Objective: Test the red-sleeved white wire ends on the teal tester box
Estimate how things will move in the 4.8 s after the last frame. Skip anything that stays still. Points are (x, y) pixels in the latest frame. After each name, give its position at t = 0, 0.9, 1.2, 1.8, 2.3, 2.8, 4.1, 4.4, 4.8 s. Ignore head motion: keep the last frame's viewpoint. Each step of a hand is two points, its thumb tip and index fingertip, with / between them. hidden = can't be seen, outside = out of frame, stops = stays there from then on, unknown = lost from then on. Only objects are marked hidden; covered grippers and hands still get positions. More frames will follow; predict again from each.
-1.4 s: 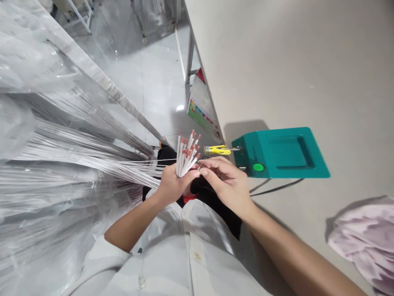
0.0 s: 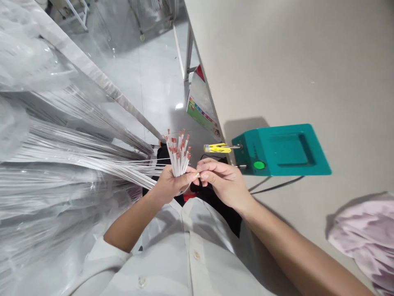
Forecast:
bundle of white wires with red-sleeved ends: (179, 161) (177, 162) (171, 158) (178, 164) (178, 165) (184, 168) (180, 170) (182, 170) (179, 167)
left hand: (197, 175)/(197, 183) (196, 172)/(195, 178) (189, 164)/(188, 167) (194, 170)/(193, 175) (193, 170)/(191, 174) (194, 170)/(194, 169) (194, 172)/(194, 173) (196, 174)/(194, 175) (194, 170)/(192, 175)
right hand: (200, 174)/(199, 174) (201, 169)/(198, 172) (199, 178)/(192, 177) (198, 166)/(195, 169) (200, 167)/(198, 165) (199, 163)/(200, 170) (201, 168)/(201, 170) (199, 169)/(200, 175) (205, 163)/(205, 167)

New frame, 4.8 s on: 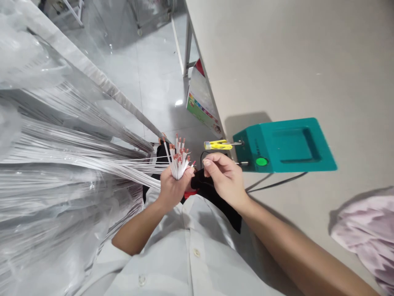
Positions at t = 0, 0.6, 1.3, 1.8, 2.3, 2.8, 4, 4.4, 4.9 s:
bundle of white wires with red-sleeved ends: (179, 165) (174, 163) (173, 166) (173, 164) (175, 161) (182, 141) (184, 143) (174, 145) (177, 156)
left hand: (194, 168)/(192, 173) (191, 168)/(192, 173) (193, 172)/(190, 169) (193, 170)/(192, 164) (192, 165)/(190, 150) (201, 145)/(197, 136) (206, 148)/(201, 139) (195, 150)/(193, 139) (199, 168)/(205, 156)
right hand: (205, 161)/(206, 165) (202, 165)/(197, 160) (196, 174)/(197, 180) (204, 170)/(198, 162) (221, 164)/(215, 160) (229, 144)/(223, 145) (220, 151)/(222, 138) (226, 148)/(213, 140) (198, 165)/(201, 179)

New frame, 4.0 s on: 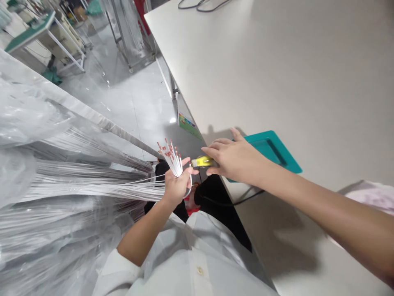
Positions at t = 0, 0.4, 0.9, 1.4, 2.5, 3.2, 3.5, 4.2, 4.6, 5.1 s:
bundle of white wires with red-sleeved ends: (174, 164) (165, 167) (167, 178) (162, 176) (168, 177) (179, 182) (173, 177) (173, 180) (173, 182) (177, 183)
left hand: (193, 167)/(189, 158) (183, 169)/(182, 160) (186, 186)/(192, 175) (179, 179)/(181, 174) (182, 180)/(186, 179) (189, 193)/(189, 202) (186, 187)/(184, 194) (185, 191)/(188, 193) stops
right hand: (207, 168)/(206, 156) (204, 167)/(195, 161) (184, 184)/(190, 196) (192, 185)/(185, 177) (190, 186)/(182, 184) (194, 189)/(188, 193) (192, 189)/(187, 191) (190, 189)/(185, 192) (196, 188)/(194, 192) (191, 189)/(190, 190)

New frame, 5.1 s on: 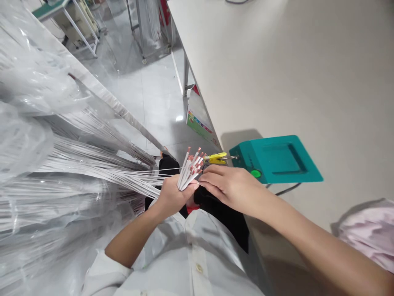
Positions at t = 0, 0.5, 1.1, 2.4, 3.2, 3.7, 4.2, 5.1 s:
bundle of white wires with red-sleeved ends: (188, 176) (188, 179) (174, 170) (176, 172) (181, 179) (181, 175) (184, 167) (195, 156)
left hand: (195, 185)/(197, 186) (197, 187)/(197, 188) (194, 178)/(195, 181) (196, 178)/(197, 184) (193, 181)/(195, 179) (195, 179)/(196, 180) (196, 174)/(194, 165) (207, 165)/(204, 158)
right hand: (203, 183)/(200, 183) (209, 179)/(209, 183) (204, 178)/(200, 178) (203, 179)/(199, 179) (200, 177)/(202, 186) (203, 176)/(197, 174) (217, 169)/(215, 160) (233, 155)/(229, 161)

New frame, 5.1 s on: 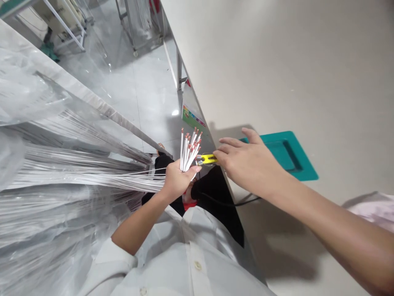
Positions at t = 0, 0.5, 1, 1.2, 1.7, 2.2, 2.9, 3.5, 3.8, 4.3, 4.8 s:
bundle of white wires with red-sleeved ends: (188, 157) (185, 158) (173, 169) (173, 174) (173, 173) (172, 173) (172, 172) (178, 175) (170, 175) (178, 177) (165, 174)
left hand: (199, 166)/(197, 158) (196, 166)/(193, 157) (193, 178)/(189, 160) (193, 186)/(191, 166) (188, 180)/(184, 166) (189, 179)/(190, 179) (185, 176)/(187, 173) (191, 183)/(190, 180) (188, 181)/(190, 187) (189, 187)/(192, 190) (183, 185)/(185, 190)
right hand: (226, 155)/(222, 161) (215, 161)/(208, 148) (196, 180)/(189, 175) (192, 182)/(188, 181) (196, 177)/(191, 168) (198, 176)/(196, 181) (196, 179)/(188, 179) (194, 178)/(190, 181) (194, 178)/(190, 181) (195, 186)/(188, 186) (185, 183)/(184, 186)

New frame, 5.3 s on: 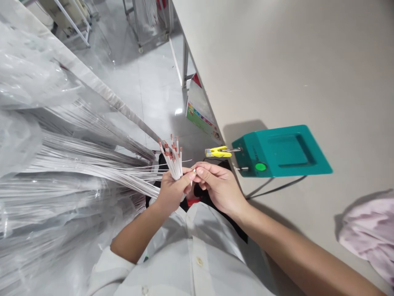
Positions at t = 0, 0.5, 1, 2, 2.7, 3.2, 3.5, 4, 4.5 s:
bundle of white wires with red-sleeved ends: (175, 165) (181, 168) (183, 167) (185, 161) (192, 152) (192, 152) (193, 152) (187, 153) (183, 161)
left hand: (194, 173)/(196, 175) (198, 175)/(199, 182) (201, 175)/(200, 176) (201, 167)/(198, 162) (207, 158)/(203, 146) (208, 157)/(202, 146) (208, 158)/(203, 146) (204, 158)/(200, 149) (204, 168)/(205, 154)
right hand: (196, 168)/(193, 171) (200, 176)/(195, 173) (209, 174)/(202, 167) (221, 162)/(217, 155) (228, 149)/(231, 154) (231, 148)/(232, 155) (229, 151)/(229, 153) (223, 156)/(221, 144) (208, 168)/(201, 170)

